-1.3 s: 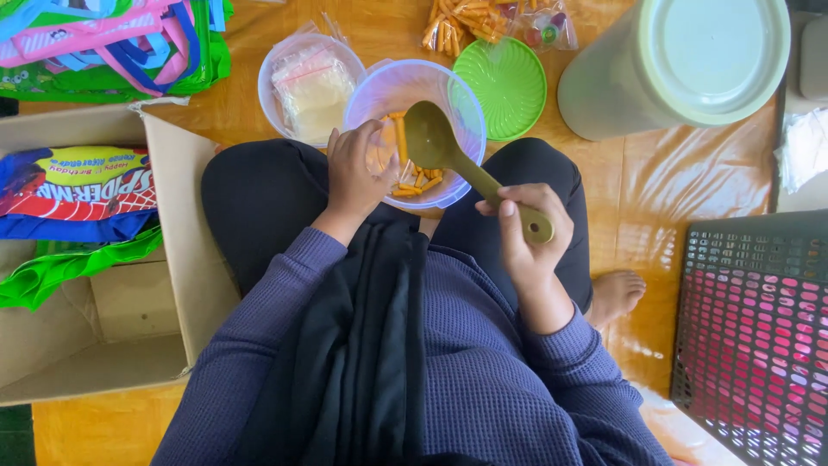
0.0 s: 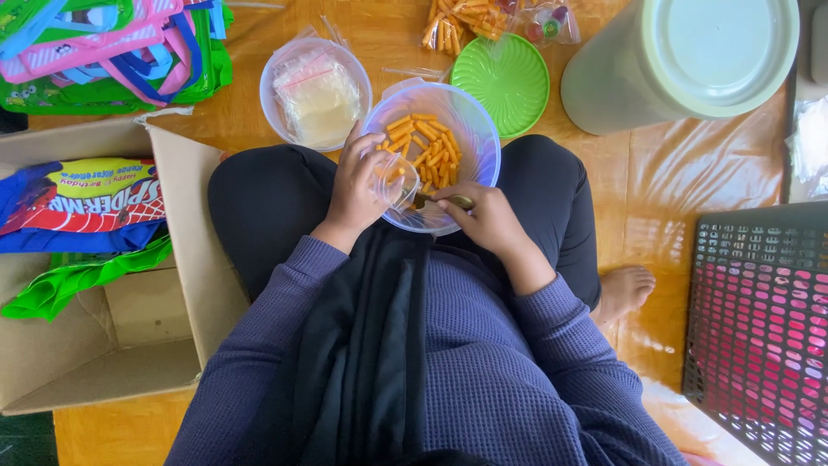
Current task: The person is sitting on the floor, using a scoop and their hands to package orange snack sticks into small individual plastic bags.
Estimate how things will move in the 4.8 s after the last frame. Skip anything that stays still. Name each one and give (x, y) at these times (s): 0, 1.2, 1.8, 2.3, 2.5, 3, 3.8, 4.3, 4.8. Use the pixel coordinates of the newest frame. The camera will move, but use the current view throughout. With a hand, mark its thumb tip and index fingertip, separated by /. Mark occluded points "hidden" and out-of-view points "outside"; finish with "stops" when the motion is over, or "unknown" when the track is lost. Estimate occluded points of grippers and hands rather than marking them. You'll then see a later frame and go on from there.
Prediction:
olive green scoop: (442, 201) (427, 200) (435, 199) (433, 202) (428, 194) (427, 206) (460, 163) (466, 164) (449, 143)
small clear plastic snack bag: (395, 181) (394, 180) (392, 172) (393, 175) (391, 174) (392, 175) (375, 163) (395, 168) (394, 170)
left hand: (401, 175)/(390, 158) (404, 178)/(393, 155) (400, 173)/(388, 147) (399, 176)/(388, 151) (399, 176)/(388, 152) (402, 176)/(389, 153) (370, 164)/(345, 132) (411, 180)/(389, 142) (405, 176)/(388, 147)
right hand: (438, 202)/(436, 196) (434, 225)/(427, 219) (433, 201)/(429, 192) (435, 207)/(428, 204) (437, 212)/(430, 211) (427, 214)/(426, 211) (512, 166)/(504, 165) (506, 204)/(504, 197) (447, 171)/(449, 166)

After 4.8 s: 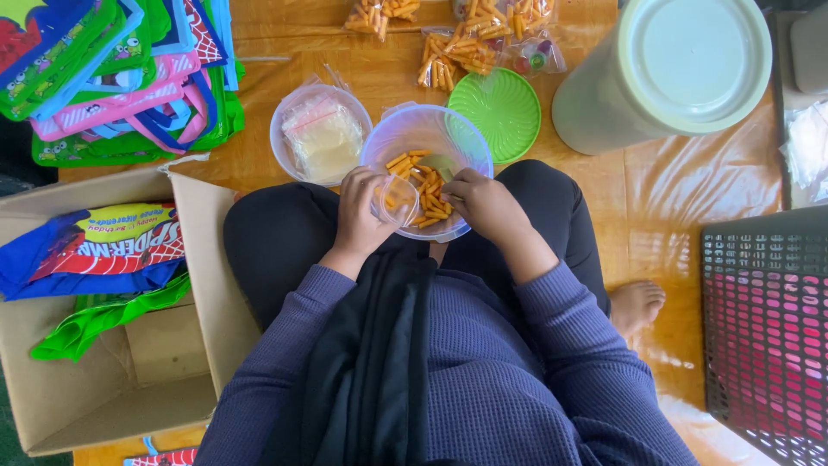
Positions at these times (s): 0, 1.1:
olive green scoop: (445, 172) (482, 179)
left hand: (406, 205)/(388, 180) (394, 209)/(366, 171)
right hand: (445, 198)/(446, 194) (546, 182)/(529, 188)

